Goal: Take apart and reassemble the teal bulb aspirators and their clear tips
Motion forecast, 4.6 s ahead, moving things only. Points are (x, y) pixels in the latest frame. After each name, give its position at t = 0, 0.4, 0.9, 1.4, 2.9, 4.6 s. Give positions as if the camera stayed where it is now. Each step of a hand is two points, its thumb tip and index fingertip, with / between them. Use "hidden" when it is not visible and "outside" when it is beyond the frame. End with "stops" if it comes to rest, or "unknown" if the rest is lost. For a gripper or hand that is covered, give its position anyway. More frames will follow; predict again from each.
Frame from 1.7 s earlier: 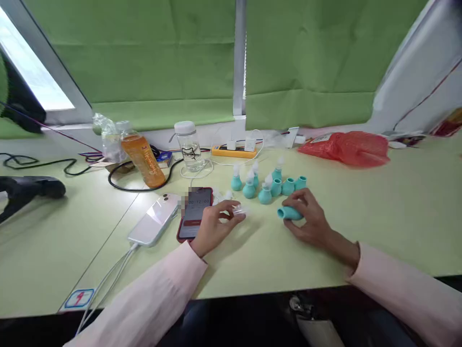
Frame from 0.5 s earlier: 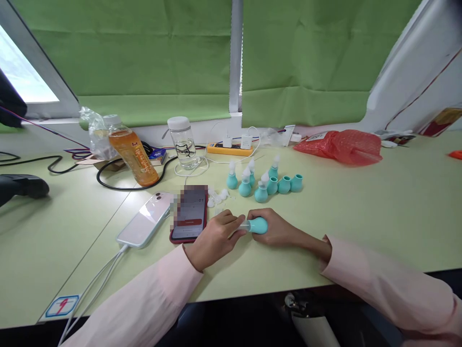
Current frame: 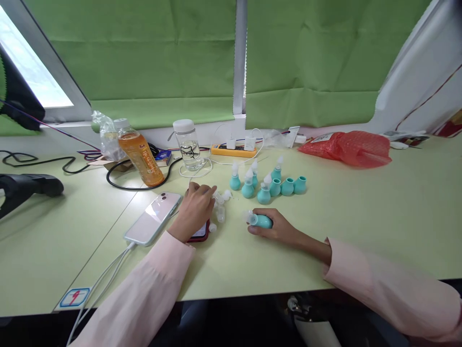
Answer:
teal rubber bulb: (263, 222) (261, 221) (264, 224) (264, 229) (264, 232) hidden
clear plastic connector: (252, 219) (253, 209) (249, 218) (249, 222) (249, 232) hidden
translucent white nozzle tip: hidden (220, 200) (240, 214) (241, 218) (243, 231) hidden
left hand: (214, 197)/(218, 188) (221, 200)/(226, 200) (238, 210)/(235, 210) (241, 222)/(240, 214) (243, 235)/(246, 230) (221, 209)/(223, 201)
right hand: (249, 228)/(253, 227) (250, 222)/(247, 214) (250, 228)/(248, 223) (252, 233)/(245, 223) (252, 243)/(251, 241) unknown

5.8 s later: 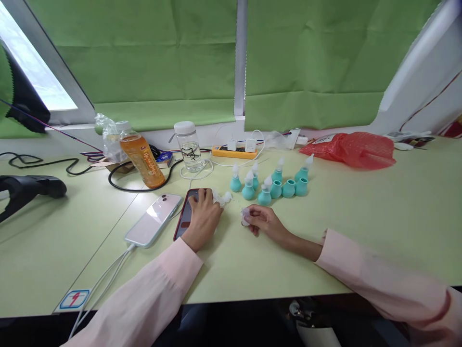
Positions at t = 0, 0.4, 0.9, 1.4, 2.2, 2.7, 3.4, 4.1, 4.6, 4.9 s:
teal rubber bulb: (276, 190) (276, 190) (276, 190) (276, 190) (276, 190) (276, 190) (276, 190) (296, 174) (272, 222) (270, 222)
left hand: (219, 207)/(216, 210) (223, 208)/(220, 214) (236, 214)/(236, 216) (241, 217)/(244, 214) (236, 227)/(253, 220) (246, 223)/(250, 216) (245, 222)/(248, 219) (243, 223)/(241, 212) (243, 225)/(243, 221) (245, 228)/(242, 225)
right hand: (244, 217)/(244, 219) (244, 217)/(241, 217) (247, 215)/(238, 215) (247, 217)/(240, 223) (249, 215)/(247, 221) (249, 218)/(247, 228) (276, 202)/(275, 212) (298, 171)/(304, 169) (258, 226)/(264, 219) (263, 223)/(263, 221)

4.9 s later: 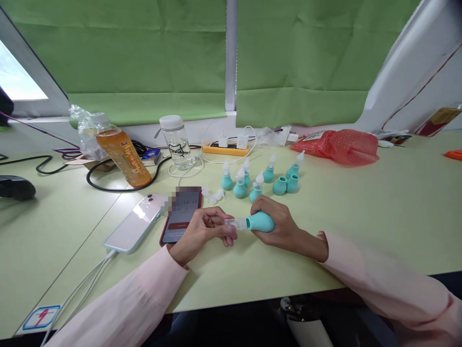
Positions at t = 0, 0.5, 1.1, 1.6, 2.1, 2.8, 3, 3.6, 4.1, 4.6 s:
teal rubber bulb: (261, 222) (258, 225) (256, 226) (258, 219) (262, 224) (261, 225) (263, 225) (259, 228) (256, 238) (278, 173)
clear plastic connector: (238, 225) (238, 227) (238, 227) (239, 216) (240, 223) (240, 226) (241, 224) (239, 230) (242, 234) (288, 162)
translucent white nozzle tip: hidden hidden hidden hidden (224, 223) (226, 223) (227, 221) (224, 229) (229, 227) (295, 154)
left hand: (236, 229)/(233, 226) (241, 233)/(235, 229) (240, 232)/(239, 221) (205, 229)/(208, 233) (233, 233)/(229, 217) (233, 234)/(233, 217) (234, 232)/(233, 217) (233, 240)/(232, 230) (235, 241)/(236, 221) (212, 203)/(216, 188)
right hand: (254, 223)/(254, 221) (253, 231)/(252, 226) (248, 240)/(247, 231) (245, 225)/(246, 222) (248, 231)/(246, 220) (246, 234)/(244, 223) (246, 234)/(244, 224) (245, 241)/(244, 229) (245, 247)/(242, 235) (281, 169)/(287, 160)

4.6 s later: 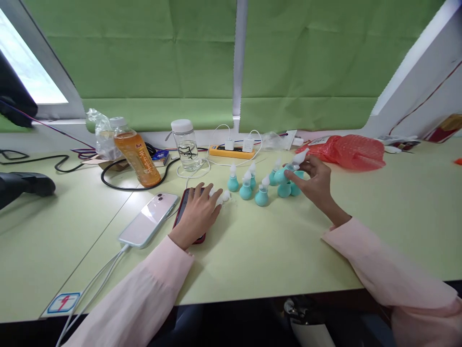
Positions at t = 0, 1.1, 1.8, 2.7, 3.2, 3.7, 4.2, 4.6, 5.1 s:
teal rubber bulb: (284, 175) (273, 189) stops
clear plastic connector: (294, 165) (272, 179) (274, 180) stops
translucent white nozzle tip: (300, 157) (272, 173) (275, 173) stops
left hand: (219, 203)/(223, 189) (219, 208)/(231, 205) (240, 221)/(244, 213) (233, 217)/(238, 217) (238, 221)/(241, 220) (243, 222)/(245, 222) (240, 227)/(246, 218) (240, 227)/(244, 225) (241, 224)/(245, 218)
right hand: (286, 172)/(293, 163) (270, 185)/(277, 171) (272, 187)/(279, 168) (243, 225)/(236, 218) (246, 231)/(243, 217) (245, 231)/(247, 219) (246, 230)/(252, 219) (245, 233)/(255, 223) (247, 230)/(255, 218)

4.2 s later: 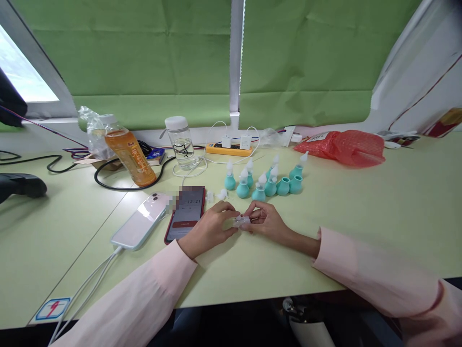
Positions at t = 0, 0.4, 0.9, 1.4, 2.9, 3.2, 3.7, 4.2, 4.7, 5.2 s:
teal rubber bulb: (283, 187) (283, 187) (283, 187) (283, 187) (283, 187) (292, 182) (267, 223) (266, 224) (264, 224) (262, 224)
clear plastic connector: (242, 222) (242, 224) (242, 219) (242, 216) (242, 208) (243, 213) (245, 217) (246, 221) (246, 224) (247, 215)
left hand: (237, 227)/(243, 217) (237, 227)/(241, 224) (238, 224)/(242, 217) (242, 223)/(240, 209) (239, 213)/(242, 204) (239, 215)/(240, 209) (242, 219)/(244, 214) (247, 221)/(245, 220) (248, 228)/(250, 221) (227, 196)/(235, 181)
right hand: (243, 230)/(249, 218) (242, 233)/(252, 223) (243, 230)/(252, 218) (243, 219)/(240, 211) (285, 183)/(292, 171) (284, 184)/(293, 183) (263, 230)/(260, 216) (259, 223)/(255, 219) (257, 230)/(253, 225) (249, 229)/(257, 230)

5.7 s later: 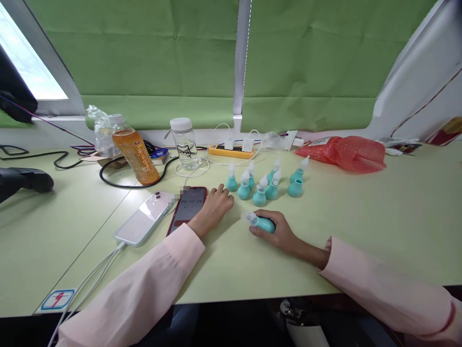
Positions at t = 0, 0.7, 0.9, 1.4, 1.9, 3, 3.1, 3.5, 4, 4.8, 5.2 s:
teal rubber bulb: (265, 225) (265, 227) (265, 228) (266, 229) (265, 232) (292, 197) stops
clear plastic connector: (252, 219) (251, 220) (251, 221) (252, 223) (249, 226) (295, 187) stops
translucent white nozzle tip: hidden (242, 215) (242, 216) (242, 218) (242, 223) (299, 178) (302, 182) stops
clear plastic connector: hidden hidden hidden hidden hidden hidden hidden (225, 206) (233, 213) (231, 215) (246, 233)
left hand: (222, 201)/(229, 202) (239, 212)/(239, 213) (238, 213)/(238, 214) (241, 218)/(240, 216) (242, 226)/(242, 222) (214, 205)/(224, 202) (216, 206)/(222, 208) (226, 207)/(234, 204) (232, 225)/(233, 224) (237, 212)/(243, 205) (251, 232)/(254, 226)
right hand: (250, 228)/(252, 226) (250, 228)/(252, 229) (250, 230)/(250, 229) (251, 232)/(254, 232) (251, 236)/(255, 236) (292, 191)/(296, 188) (291, 192)/(295, 189) (290, 184)/(299, 166) (236, 211)/(223, 202) (247, 213)/(244, 213) (248, 214)/(245, 214)

